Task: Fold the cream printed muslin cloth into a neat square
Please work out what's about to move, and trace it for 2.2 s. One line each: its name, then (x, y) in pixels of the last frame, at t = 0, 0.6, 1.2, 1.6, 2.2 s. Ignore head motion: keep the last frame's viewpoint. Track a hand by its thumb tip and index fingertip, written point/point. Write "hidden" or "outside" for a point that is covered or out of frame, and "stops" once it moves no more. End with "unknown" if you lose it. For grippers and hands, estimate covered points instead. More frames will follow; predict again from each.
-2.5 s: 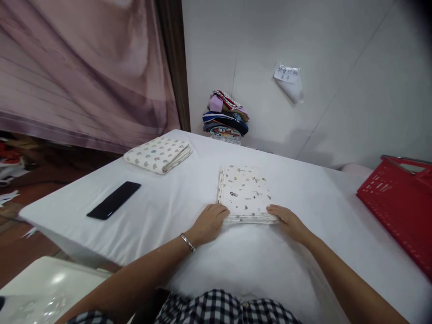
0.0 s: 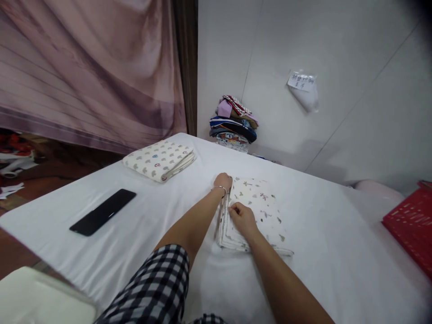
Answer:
right hand: (231, 209)/(230, 213) (228, 211)/(227, 209) (227, 216)/(226, 216) stops

